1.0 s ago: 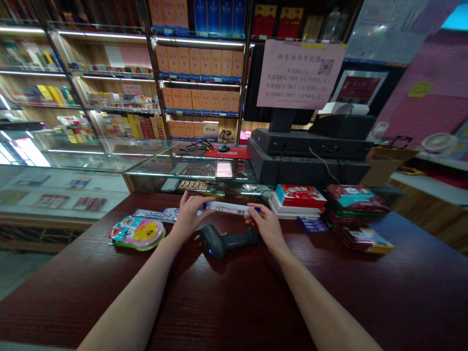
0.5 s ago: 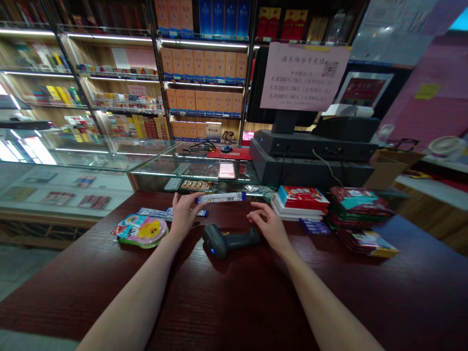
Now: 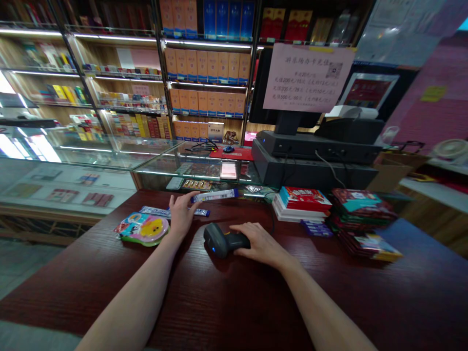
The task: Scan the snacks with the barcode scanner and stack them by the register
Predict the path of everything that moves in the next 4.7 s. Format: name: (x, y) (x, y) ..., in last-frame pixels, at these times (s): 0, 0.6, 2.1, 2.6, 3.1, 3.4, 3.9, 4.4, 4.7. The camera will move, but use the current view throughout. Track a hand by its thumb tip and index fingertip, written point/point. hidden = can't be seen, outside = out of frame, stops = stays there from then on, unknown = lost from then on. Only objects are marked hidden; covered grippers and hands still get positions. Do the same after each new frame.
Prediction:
black handheld barcode scanner: (225, 241) (237, 220) (226, 238) stops
blue and white snack stick packet: (215, 195) (212, 194) (213, 193) (219, 195) (231, 203) stops
left hand: (199, 201)/(199, 194) (197, 200)/(196, 192) (197, 199)/(197, 191) (202, 200)/(202, 192) (211, 204)/(212, 195) (214, 206)/(216, 198) (216, 207)/(220, 198) (214, 205)/(216, 193) (214, 204)/(215, 202)
right hand: (235, 253)/(229, 229) (243, 232)/(240, 213) (233, 249)/(228, 230) (240, 227)/(236, 217) (260, 205)/(255, 203) (259, 206)/(253, 208) (256, 208)/(254, 212) stops

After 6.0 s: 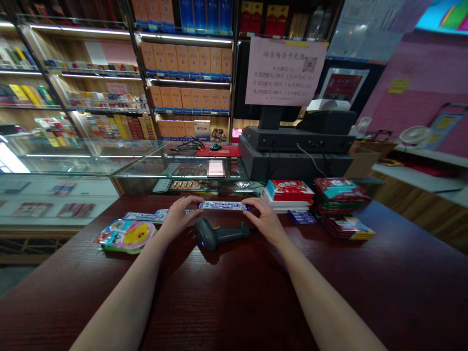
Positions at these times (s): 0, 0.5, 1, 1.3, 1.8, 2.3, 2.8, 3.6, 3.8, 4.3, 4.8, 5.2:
blue and white snack stick packet: (222, 206) (236, 205) (278, 222) (297, 230) (313, 242) (315, 236) (317, 232) (312, 234) (305, 232) (293, 230) stops
left hand: (203, 210)/(203, 202) (210, 206)/(212, 196) (241, 216)/(245, 208) (256, 225)/(260, 217) (271, 240)/(273, 231) (277, 237)/(277, 229) (279, 230)/(280, 226) (274, 228)/(276, 220) (267, 223)/(269, 218) (242, 209)/(244, 206) (209, 204)/(213, 201) (191, 207)/(190, 202)
right hand: (245, 211)/(240, 203) (254, 210)/(249, 199) (284, 222)/(277, 212) (299, 232)/(293, 221) (313, 238)/(305, 229) (314, 239)/(308, 231) (314, 237)/(309, 230) (311, 231)/(305, 225) (305, 228)/(298, 221) (282, 220)/(274, 217) (258, 215)/(249, 213) (242, 211)/(235, 209)

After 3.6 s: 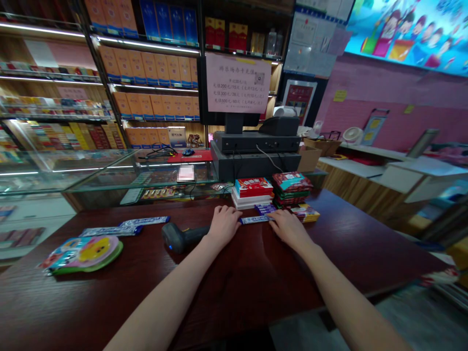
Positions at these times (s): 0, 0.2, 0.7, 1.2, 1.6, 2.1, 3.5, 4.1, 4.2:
blue and white snack stick packet: (255, 219) (252, 220) (241, 218) stops
blue and white snack stick packet: (146, 221) (146, 221) (146, 221) (146, 221) (146, 221) (144, 220) (180, 219) (178, 214) (177, 213)
blue and white snack stick packet: (114, 230) (114, 230) (114, 230) (114, 230) (114, 230) (114, 230) (155, 207) hidden hidden
blue and white snack stick packet: (101, 232) (101, 232) (101, 232) (101, 232) (101, 232) (101, 232) (147, 211) (134, 218) (134, 218)
left hand: (240, 222)/(242, 216) (233, 219)/(236, 214) (209, 209)/(212, 206) (177, 208)/(181, 205) (159, 214)/(159, 209) (156, 222)/(151, 217) (178, 222)/(182, 217) (174, 213)/(178, 213) (173, 211)/(177, 211)
right hand: (271, 221)/(267, 216) (266, 219)/(262, 214) (247, 215)/(241, 213) (225, 213)/(219, 212) (210, 211)/(204, 210) (210, 213)/(203, 213) (204, 219)/(198, 218) (196, 220)/(193, 216) (197, 218)/(193, 214)

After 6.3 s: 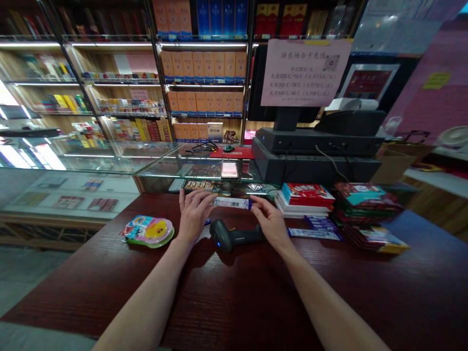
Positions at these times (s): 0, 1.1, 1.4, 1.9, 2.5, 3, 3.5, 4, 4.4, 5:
black handheld barcode scanner: (234, 237) (234, 237) (234, 237) (233, 237) (234, 228) (239, 220) (238, 220) (239, 221) (233, 232) (232, 235)
blue and white snack stick packet: (232, 203) (219, 196) (218, 195) (212, 194) stops
left hand: (215, 205)/(216, 195) (205, 201)/(205, 190) (203, 201)/(203, 190) (200, 200)/(200, 190) (197, 200)/(197, 190) (196, 199)/(195, 189) (194, 199)/(193, 189) (194, 199)/(193, 189) (196, 198)/(194, 189) (198, 199)/(197, 189)
right hand: (253, 207)/(251, 197) (254, 224)/(251, 205) (246, 246)/(238, 220) (244, 246)/(233, 227) (243, 237)/(235, 217) (246, 231)/(239, 211) (246, 233)/(239, 215) (246, 234)/(238, 215) (242, 241)/(233, 219) (240, 244)/(232, 223)

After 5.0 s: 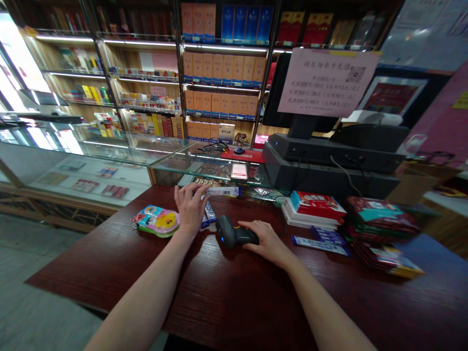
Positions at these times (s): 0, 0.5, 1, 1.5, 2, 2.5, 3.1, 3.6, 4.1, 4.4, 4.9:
blue and white snack stick packet: (220, 191) (225, 193) (235, 197) (248, 206) (250, 208) (246, 204) (249, 208) (266, 215) (302, 227) (321, 238) (341, 254)
left hand: (208, 195)/(208, 186) (210, 196)/(211, 186) (217, 199)/(219, 189) (224, 204)/(230, 196) (227, 206)/(233, 199) (224, 205)/(223, 191) (226, 208)/(227, 196) (239, 214)/(240, 202) (262, 221)/(267, 212) (282, 231)/(285, 223) (300, 248)/(300, 241)
right hand: (244, 245)/(238, 224) (243, 240)/(239, 224) (258, 215)/(258, 202) (264, 207)/(257, 206) (260, 209)/(254, 211) (264, 210)/(260, 208) (264, 218)/(261, 209) (276, 224)/(273, 214) (302, 233)/(299, 223) (318, 241)/(313, 232) (342, 257)/(333, 248)

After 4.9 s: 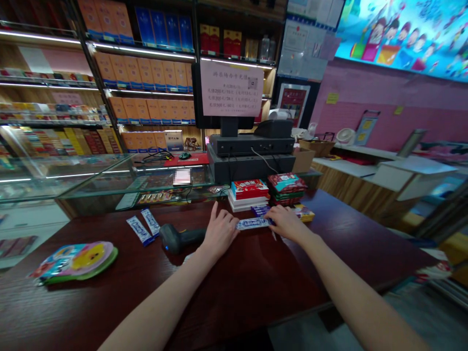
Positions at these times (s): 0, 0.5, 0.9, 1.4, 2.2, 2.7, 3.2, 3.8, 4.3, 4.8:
blue and white snack stick packet: (151, 222) (151, 222) (151, 222) (151, 222) (151, 222) (151, 222) (151, 222) (151, 222) (154, 220) (165, 221)
blue and white snack stick packet: (140, 230) (140, 230) (140, 230) (140, 230) (140, 230) (140, 230) (140, 230) (140, 230) (134, 224) (126, 230)
left hand: (239, 230)/(238, 224) (246, 232)/(245, 227) (247, 232)/(246, 226) (248, 234)/(244, 224) (231, 223)/(230, 215) (201, 212)/(200, 207) (159, 215)/(162, 210) (142, 230)/(153, 223) (151, 228)/(161, 221) (154, 229)/(167, 216)
right hand: (271, 224)/(265, 220) (277, 222)/(272, 222) (277, 223)/(269, 218) (276, 223)/(269, 218) (261, 219)/(256, 216) (238, 217)/(231, 213) (213, 218)/(205, 216) (198, 218)/(187, 218) (201, 218)/(190, 218) (202, 218)/(191, 218)

